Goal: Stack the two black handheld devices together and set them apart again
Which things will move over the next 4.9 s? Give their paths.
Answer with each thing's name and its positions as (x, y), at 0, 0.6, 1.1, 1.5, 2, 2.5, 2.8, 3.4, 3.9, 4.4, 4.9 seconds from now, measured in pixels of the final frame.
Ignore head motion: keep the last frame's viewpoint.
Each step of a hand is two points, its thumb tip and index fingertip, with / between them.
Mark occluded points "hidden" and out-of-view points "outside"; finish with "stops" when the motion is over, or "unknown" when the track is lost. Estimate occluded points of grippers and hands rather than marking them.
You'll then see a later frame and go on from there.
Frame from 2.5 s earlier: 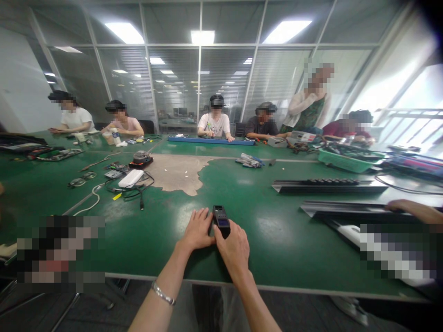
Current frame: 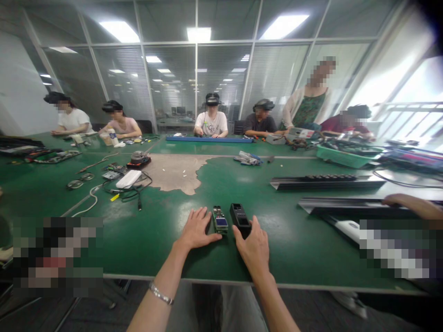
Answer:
black handheld device casing: (240, 219) (240, 219) (240, 218) (239, 214) (221, 214) (220, 219) stops
right hand: (236, 226)/(254, 217) (238, 227)/(249, 218) (237, 227)/(248, 216) (237, 220)/(248, 213) (218, 220)/(230, 210) (217, 228)/(228, 216) (218, 228)/(229, 215) (216, 227)/(227, 219) (216, 228)/(228, 220) (215, 228)/(224, 223) (216, 227)/(225, 226)

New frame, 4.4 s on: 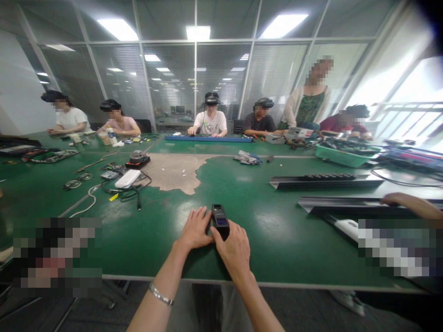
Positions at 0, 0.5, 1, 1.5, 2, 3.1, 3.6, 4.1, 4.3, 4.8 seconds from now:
black handheld device casing: (221, 220) (220, 220) (221, 219) (222, 214) (228, 210) (239, 218) stops
left hand: (213, 238)/(212, 212) (214, 238)/(213, 212) (217, 239)/(213, 211) (220, 240)/(213, 212) (222, 240)/(213, 213) (223, 239)/(212, 212) stops
right hand: (215, 228)/(224, 223) (216, 227)/(224, 226) (218, 225)/(225, 222) (218, 222)/(227, 218) (224, 218)/(233, 214) (236, 226)/(246, 223) (238, 225)/(253, 215) stops

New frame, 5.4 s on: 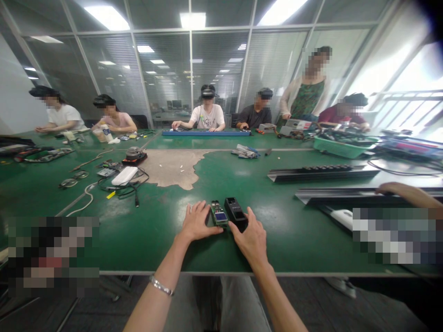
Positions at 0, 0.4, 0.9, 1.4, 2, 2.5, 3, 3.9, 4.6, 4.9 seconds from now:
black handheld device casing: (235, 212) (236, 213) (235, 213) (237, 211) (225, 206) (219, 210) (219, 215) stops
right hand: (233, 221)/(249, 208) (234, 222)/(248, 208) (234, 221)/(245, 210) (236, 217)/(247, 208) (224, 214)/(237, 203) (217, 216)/(231, 203) (215, 222)/(232, 206) (217, 224)/(234, 206) (216, 224)/(235, 206) (216, 219)/(236, 204)

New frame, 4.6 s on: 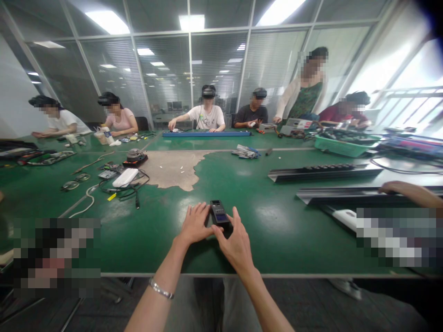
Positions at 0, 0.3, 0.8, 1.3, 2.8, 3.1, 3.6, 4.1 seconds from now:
black handheld device casing: (220, 215) (220, 215) (219, 215) (218, 215) (236, 212) stops
right hand: (216, 226)/(235, 207) (216, 221)/(236, 205) (217, 221)/(233, 207) (217, 223)/(235, 206) (234, 217)/(256, 204) (235, 218)/(256, 206) (234, 220)/(254, 207) (233, 221)/(254, 207)

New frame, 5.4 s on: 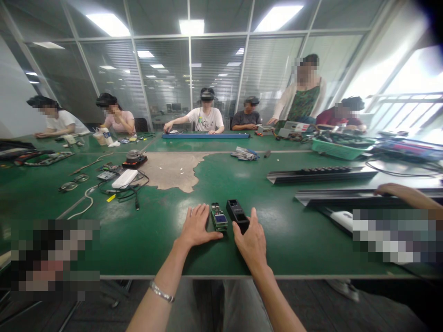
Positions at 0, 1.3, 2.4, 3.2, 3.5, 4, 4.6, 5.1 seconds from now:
black handheld device casing: (237, 214) (220, 209) (218, 216) (219, 216) (219, 216) (219, 216) (219, 214) (223, 208)
right hand: (237, 222)/(254, 208) (220, 215)/(240, 198) (218, 225)/(235, 207) (216, 225)/(233, 207) (215, 225)/(232, 208) (214, 224)/(232, 207) (215, 220)/(233, 204) (219, 215)/(239, 198)

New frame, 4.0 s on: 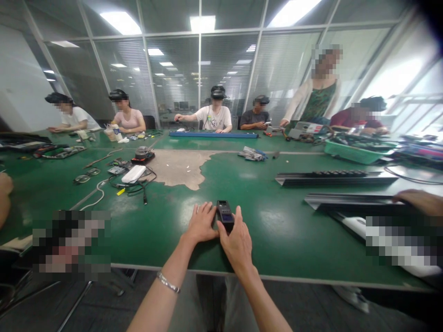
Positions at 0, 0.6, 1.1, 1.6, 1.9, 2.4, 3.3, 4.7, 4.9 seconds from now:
black handheld device casing: (226, 215) (226, 213) (230, 206) (241, 207) (245, 213) (246, 214) (249, 215) (233, 207) (229, 208)
left hand: (220, 231)/(218, 207) (222, 233)/(217, 207) (226, 234)/(218, 207) (229, 235)/(217, 206) stops
right hand: (221, 222)/(239, 206) (222, 218)/(241, 204) (226, 213)/(247, 198) (236, 214)/(259, 199) (243, 218)/(263, 205) (242, 221)/(264, 210) (245, 222)/(266, 211) (232, 213)/(253, 197) (228, 213)/(248, 197)

